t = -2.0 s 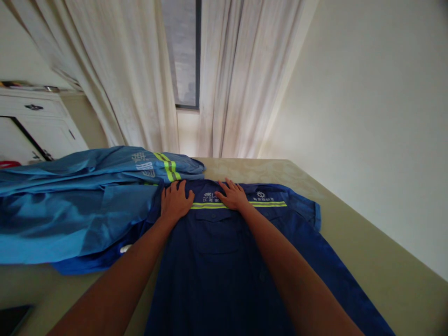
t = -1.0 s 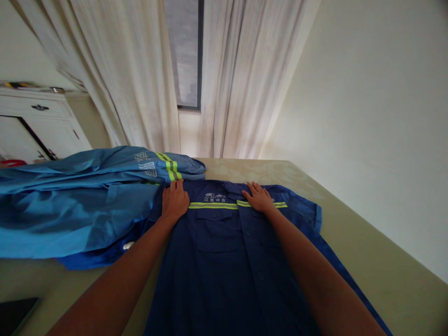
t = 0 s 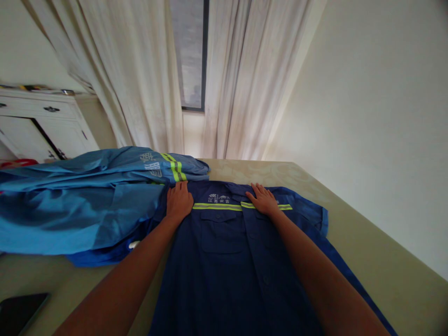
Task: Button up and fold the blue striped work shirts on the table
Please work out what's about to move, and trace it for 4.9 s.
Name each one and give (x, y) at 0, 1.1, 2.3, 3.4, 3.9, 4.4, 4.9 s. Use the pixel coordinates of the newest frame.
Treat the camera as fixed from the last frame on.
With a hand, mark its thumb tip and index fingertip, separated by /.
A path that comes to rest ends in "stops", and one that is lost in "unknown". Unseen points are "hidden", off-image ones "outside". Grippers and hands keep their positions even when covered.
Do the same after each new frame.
left hand: (187, 192)/(187, 182) (187, 192)/(187, 183) (183, 181)/(180, 184) (220, 216)/(217, 204) (187, 224)/(199, 217) (184, 224)/(192, 224) (177, 221)/(181, 220)

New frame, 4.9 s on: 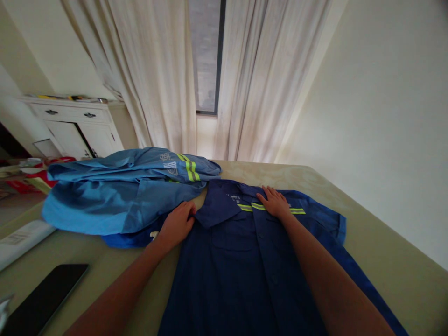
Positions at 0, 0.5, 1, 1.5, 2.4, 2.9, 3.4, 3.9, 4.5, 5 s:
left hand: (191, 216)/(194, 215) (189, 218)/(195, 219) (211, 204)/(207, 202) (207, 197)/(203, 202) (206, 200)/(203, 201) (208, 200)/(203, 207) (208, 201)/(203, 207) (211, 204)/(211, 196) (207, 203)/(201, 204) (204, 205)/(202, 205)

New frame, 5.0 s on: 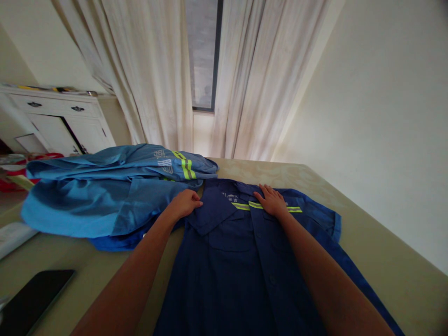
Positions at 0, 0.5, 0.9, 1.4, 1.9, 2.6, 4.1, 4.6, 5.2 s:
left hand: (200, 203)/(198, 204) (199, 211)/(195, 210) (205, 199)/(199, 204) (216, 182)/(212, 183) (212, 185)/(209, 178) (195, 232)/(189, 213) (181, 205)/(189, 197) (190, 217)/(193, 213) (190, 214)/(189, 215)
right hand: (255, 193)/(260, 185) (255, 193)/(260, 185) (255, 193)/(260, 185) (255, 193)/(260, 185) (255, 192)/(260, 185) (255, 193)/(260, 184) (215, 231)/(208, 210) (254, 205)/(260, 191) (248, 201)/(250, 193)

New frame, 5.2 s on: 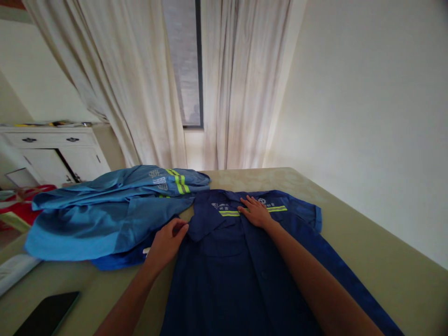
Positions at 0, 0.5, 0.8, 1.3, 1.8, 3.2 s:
left hand: (186, 225)/(185, 226) (188, 217)/(187, 223) (200, 215)/(193, 211) (265, 224)/(261, 211) (275, 210)/(277, 209) (247, 199)/(243, 196)
right hand: (239, 206)/(241, 199) (256, 205)/(258, 196) (298, 206)/(313, 208) (308, 205)/(313, 193) (292, 223)/(283, 222) (267, 218)/(269, 206)

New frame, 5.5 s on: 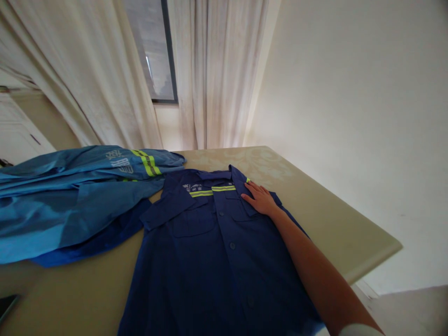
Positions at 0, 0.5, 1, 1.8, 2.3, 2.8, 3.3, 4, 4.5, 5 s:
right hand: (242, 194)/(244, 184) (241, 194)/(244, 184) (242, 193)/(244, 184) (232, 196)/(235, 184) (232, 196)/(235, 185) (233, 196)/(236, 185) (233, 196)/(235, 185) (231, 193)/(236, 183) (240, 207)/(238, 193) (259, 183)/(256, 183)

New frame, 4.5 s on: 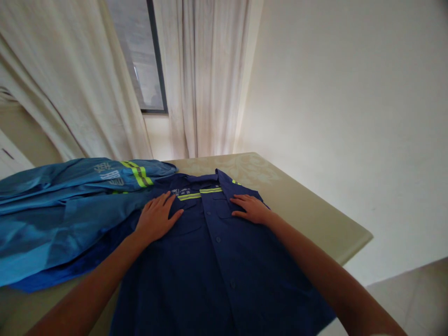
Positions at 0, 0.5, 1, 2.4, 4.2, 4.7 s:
navy work shirt with yellow stripes: (212, 245) (215, 243) (213, 251) (213, 254) (210, 260) (209, 271)
left hand: (178, 210)/(172, 197) (174, 187)/(178, 191) (176, 219)/(168, 207) (145, 252)/(153, 229) unknown
right hand: (232, 212)/(230, 199) (249, 188)/(246, 188) (254, 214)/(252, 200) (254, 204)/(254, 202) (266, 212)/(269, 209) (314, 291)/(317, 287)

